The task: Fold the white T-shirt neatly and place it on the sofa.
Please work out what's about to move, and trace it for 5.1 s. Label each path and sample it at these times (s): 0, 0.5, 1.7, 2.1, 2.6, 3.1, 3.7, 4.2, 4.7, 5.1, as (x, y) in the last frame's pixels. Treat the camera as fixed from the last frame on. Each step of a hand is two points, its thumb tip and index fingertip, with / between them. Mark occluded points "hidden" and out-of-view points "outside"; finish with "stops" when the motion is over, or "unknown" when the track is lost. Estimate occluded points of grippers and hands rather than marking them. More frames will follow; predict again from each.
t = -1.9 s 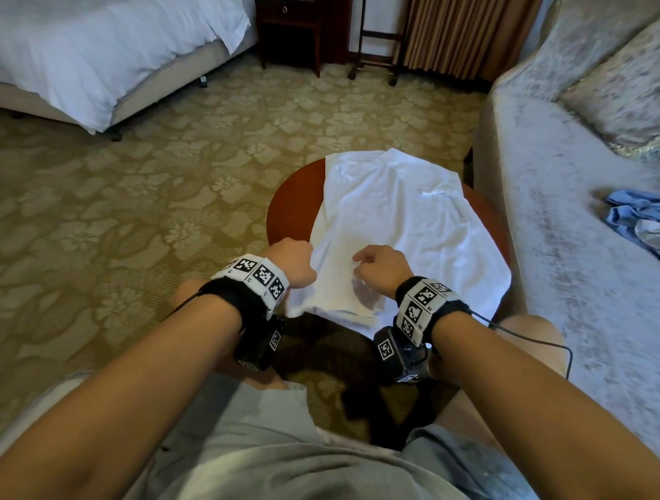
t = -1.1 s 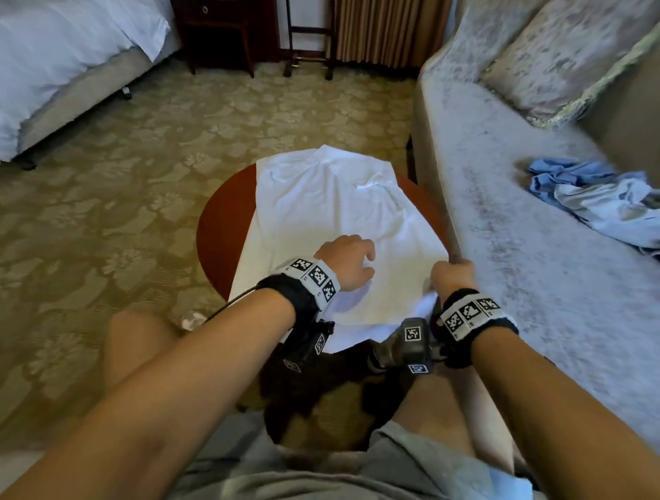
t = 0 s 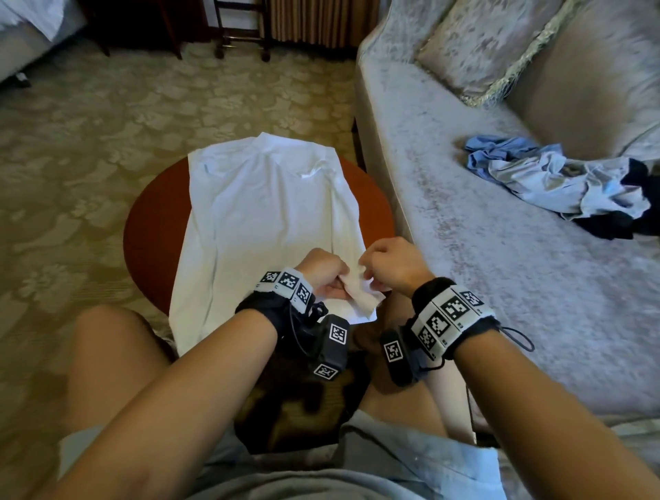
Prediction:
white T-shirt: (270, 229) (285, 237) (279, 224) (275, 186) (275, 242) (279, 245) (277, 243) (275, 245) (272, 239) (268, 232)
left hand: (344, 277)/(348, 276) (283, 227)/(275, 233) (215, 138)/(199, 149) (201, 85)/(207, 82) (198, 191)/(203, 187) (203, 215)/(194, 223) (182, 280)/(165, 282) (187, 306)/(171, 319) (190, 317)/(194, 286) (179, 294)/(182, 287)
right hand: (369, 260)/(362, 267) (350, 250)/(344, 236) (332, 144)/(336, 153) (321, 87)/(324, 74) (357, 201)/(340, 199) (349, 202)/(357, 205) (360, 264)/(367, 266) (358, 292)/(369, 295) (356, 302)/(354, 277) (354, 283)/(353, 271)

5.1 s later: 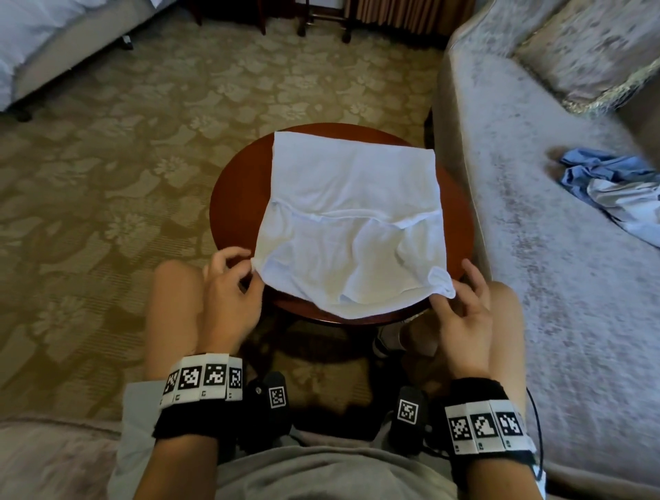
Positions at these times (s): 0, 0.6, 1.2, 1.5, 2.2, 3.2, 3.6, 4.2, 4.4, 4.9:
white T-shirt: (354, 222) (353, 248) (349, 230) (348, 229) (351, 232) (354, 232) (354, 228) (355, 231) (354, 232) (356, 238)
left hand: (260, 267)/(262, 260) (253, 228)/(251, 257) (269, 163)/(265, 193) (262, 183)/(251, 194) (266, 188)/(265, 204) (278, 204)/(269, 206) (272, 191)/(257, 202) (276, 238)/(266, 245) (270, 254)/(261, 245) (270, 288)/(254, 260)
right hand: (430, 289)/(434, 277) (464, 262)/(456, 260) (419, 191)/(426, 198) (439, 182)/(432, 209) (434, 178)/(430, 179) (430, 214)/(444, 207) (436, 198)/(448, 209) (438, 237)/(448, 253) (447, 251)/(449, 259) (447, 267)/(454, 284)

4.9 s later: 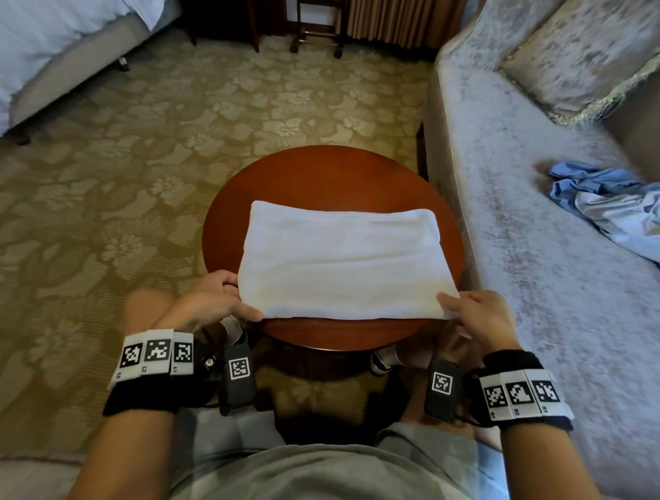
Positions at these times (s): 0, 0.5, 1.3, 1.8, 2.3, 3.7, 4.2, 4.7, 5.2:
white T-shirt: (345, 264) (342, 265) (341, 268) (341, 260) (343, 255) (347, 256) (339, 247) (340, 268) (343, 234)
left hand: (262, 318)/(246, 289) (248, 309)/(236, 278) (264, 260)/(240, 238) (321, 265)/(302, 232) (311, 238)/(296, 209) (298, 220)/(281, 198) (336, 242)/(317, 232) (294, 206)/(278, 202) (306, 165)/(299, 164)
right hand: (437, 290)/(444, 307) (439, 295)/(445, 318) (429, 265)/(445, 249) (370, 262)/(395, 237) (409, 226)/(435, 214) (427, 220)/(439, 195) (386, 228)/(380, 236) (385, 218)/(393, 228) (373, 171)/(378, 172)

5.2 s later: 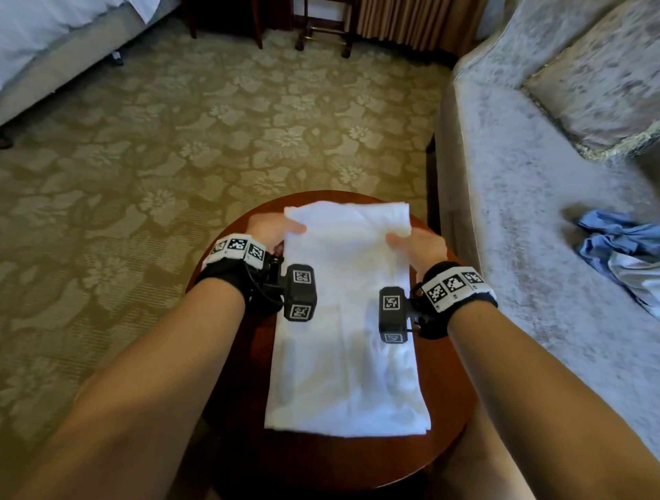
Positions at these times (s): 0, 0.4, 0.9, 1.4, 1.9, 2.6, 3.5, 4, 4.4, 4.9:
white T-shirt: (346, 314) (349, 296) (348, 308) (350, 315) (355, 313) (351, 313) (443, 330) hidden hidden outside
left hand: (306, 233)/(298, 227) (290, 293)/(305, 268) (302, 292)/(288, 299) (298, 320)/(278, 327) (361, 298)/(360, 268) (279, 267)/(250, 264) (385, 251)/(351, 254) outside unknown
right hand: (385, 240)/(390, 237) (422, 280)/(404, 280) (394, 316)/(402, 305) (393, 344)/(401, 323) (366, 292)/(364, 264) (423, 292)/(431, 303) (526, 310)/(516, 330) unknown

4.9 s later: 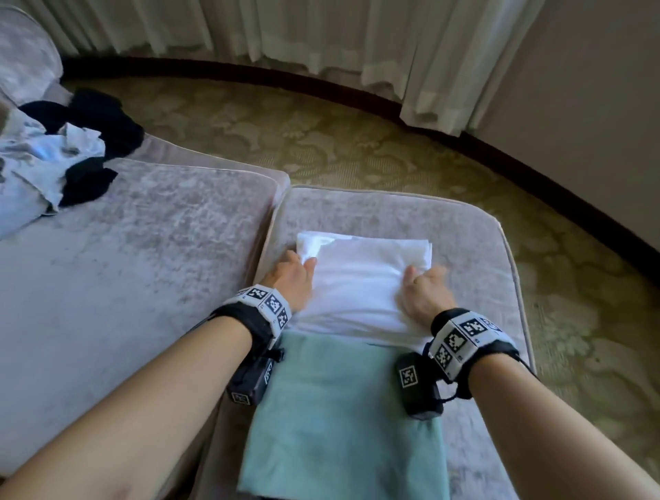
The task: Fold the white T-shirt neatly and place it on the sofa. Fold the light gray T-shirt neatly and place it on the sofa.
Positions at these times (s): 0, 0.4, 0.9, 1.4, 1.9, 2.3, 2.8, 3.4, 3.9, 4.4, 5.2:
white T-shirt: (361, 287) (347, 306) (347, 306) hidden hidden hidden hidden hidden hidden hidden hidden
light gray printed T-shirt: (36, 170) (36, 170) (36, 170) (36, 170) (39, 174) (29, 210) outside outside hidden hidden outside
left hand: (301, 259)/(291, 255) (277, 229)/(247, 227) (67, 221)/(39, 218) outside outside/(3, 209) outside outside outside unknown
right hand: (416, 266)/(432, 277) (408, 257)/(442, 248) (157, 224)/(211, 214) outside/(7, 227) (47, 229)/(29, 174) (39, 263)/(48, 254) (3, 282)/(27, 252) outside unknown

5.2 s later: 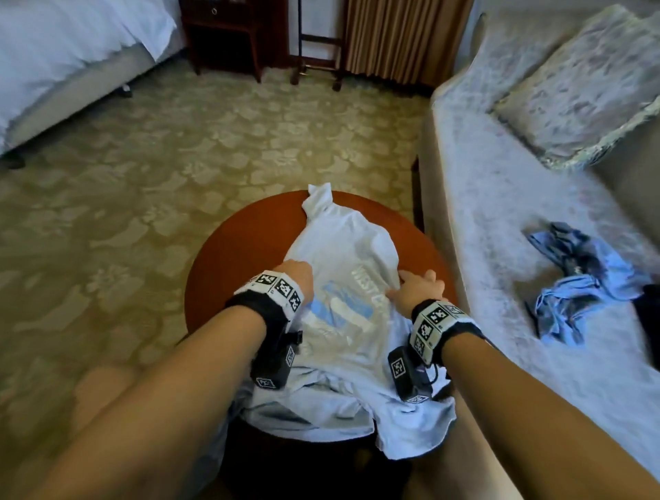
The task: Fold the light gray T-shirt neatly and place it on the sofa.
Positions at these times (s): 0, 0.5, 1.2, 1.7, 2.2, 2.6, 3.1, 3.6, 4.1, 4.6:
light gray printed T-shirt: (345, 314) (329, 318) (319, 342) (316, 365) (310, 418) (333, 424) (330, 374) (309, 439) (315, 368) (330, 301)
left hand: (300, 297)/(300, 299) (284, 294)/(279, 296) (291, 249)/(293, 242) (281, 307)/(284, 305) (245, 314)/(228, 322) (206, 300)/(168, 337) (192, 253)/(216, 295) (276, 346)/(267, 389) (173, 242)/(142, 214) (281, 216)/(239, 168)
right hand: (391, 290)/(399, 275) (398, 279)/(427, 266) (396, 278)/(398, 283) (414, 288)/(403, 286) (430, 313)/(420, 304) (487, 289)/(489, 304) (470, 257)/(447, 283) (335, 342)/(338, 370) (437, 262)/(440, 235) (383, 226)/(411, 173)

